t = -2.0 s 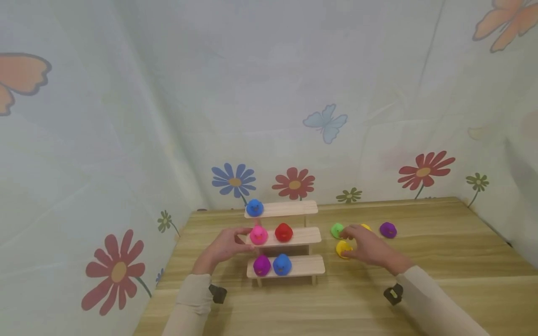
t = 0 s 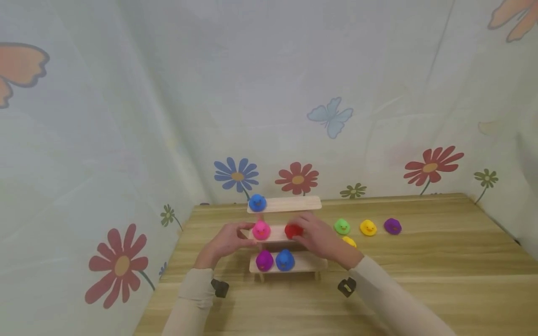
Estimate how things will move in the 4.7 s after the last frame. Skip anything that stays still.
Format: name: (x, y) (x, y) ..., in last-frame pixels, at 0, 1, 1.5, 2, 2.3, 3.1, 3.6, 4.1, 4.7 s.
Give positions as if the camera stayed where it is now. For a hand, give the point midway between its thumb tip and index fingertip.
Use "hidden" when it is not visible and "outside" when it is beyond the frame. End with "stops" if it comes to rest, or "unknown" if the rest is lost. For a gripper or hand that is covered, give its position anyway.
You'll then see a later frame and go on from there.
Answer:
red rubber duck: (293, 230) (354, 227) (371, 236) (374, 243) stops
right hand: (284, 231) (344, 227) (361, 238) (364, 243) (366, 244) (365, 242) (358, 238) (337, 241) (305, 253)

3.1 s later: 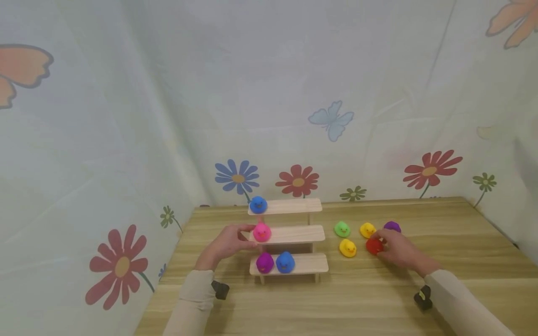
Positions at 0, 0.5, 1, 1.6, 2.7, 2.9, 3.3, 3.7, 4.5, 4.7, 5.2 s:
blue rubber duck: (286, 262) (286, 262) (286, 262) (286, 262) (285, 263) (285, 263) (287, 264) (294, 261) (321, 254) (327, 253) (342, 250)
right hand: (365, 245) (358, 240) (338, 243) (306, 255) (275, 263) (275, 263) (278, 263) (286, 260) (312, 254) (318, 253) (334, 249)

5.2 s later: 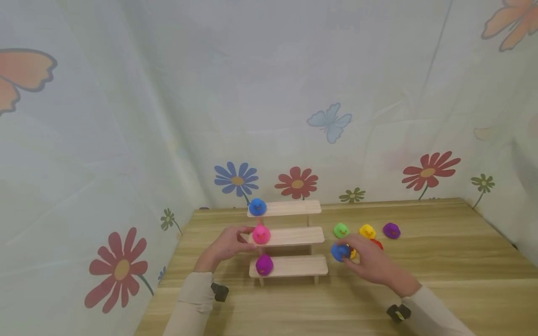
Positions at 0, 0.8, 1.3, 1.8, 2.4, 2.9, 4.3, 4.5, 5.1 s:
blue rubber duck: (340, 251) (372, 241) (386, 240) (392, 241) (397, 244) (400, 248) stops
right hand: (332, 250) (363, 240) (377, 238) (383, 238) (387, 242) (390, 247) stops

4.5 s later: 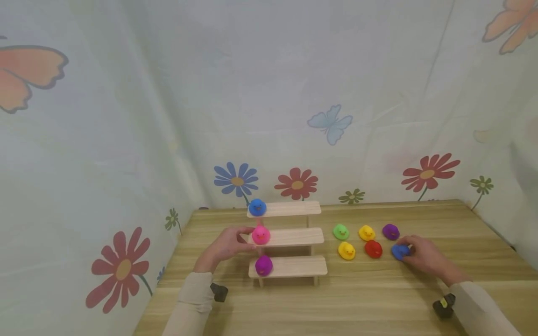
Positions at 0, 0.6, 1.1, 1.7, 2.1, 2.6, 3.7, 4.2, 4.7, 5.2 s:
right hand: (390, 250) (389, 249) (388, 248) (385, 241) (369, 237) (354, 235) (304, 231) (285, 228) (267, 213) (252, 208)

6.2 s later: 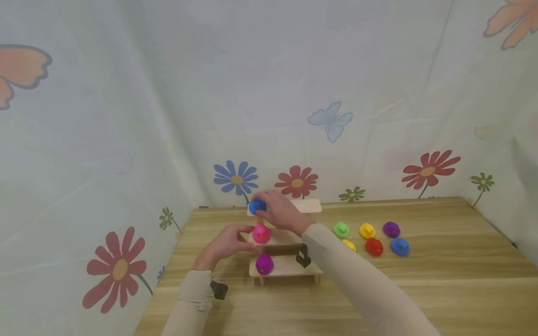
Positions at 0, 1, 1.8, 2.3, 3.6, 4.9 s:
blue rubber duck: (257, 206) (266, 212) (279, 219) (294, 222) (340, 230) (352, 253)
right hand: (249, 206) (258, 213) (271, 221) (287, 223) (331, 231) (342, 255)

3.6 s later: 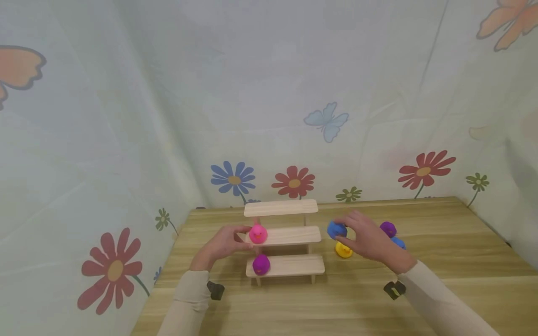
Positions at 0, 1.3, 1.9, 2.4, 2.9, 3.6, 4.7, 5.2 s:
blue rubber duck: (336, 230) (349, 253) (349, 263) (350, 267) (350, 267) (349, 265) (348, 272) hidden
right hand: (327, 231) (339, 255) (339, 262) (340, 266) (341, 266) (340, 266) (300, 248) (271, 240)

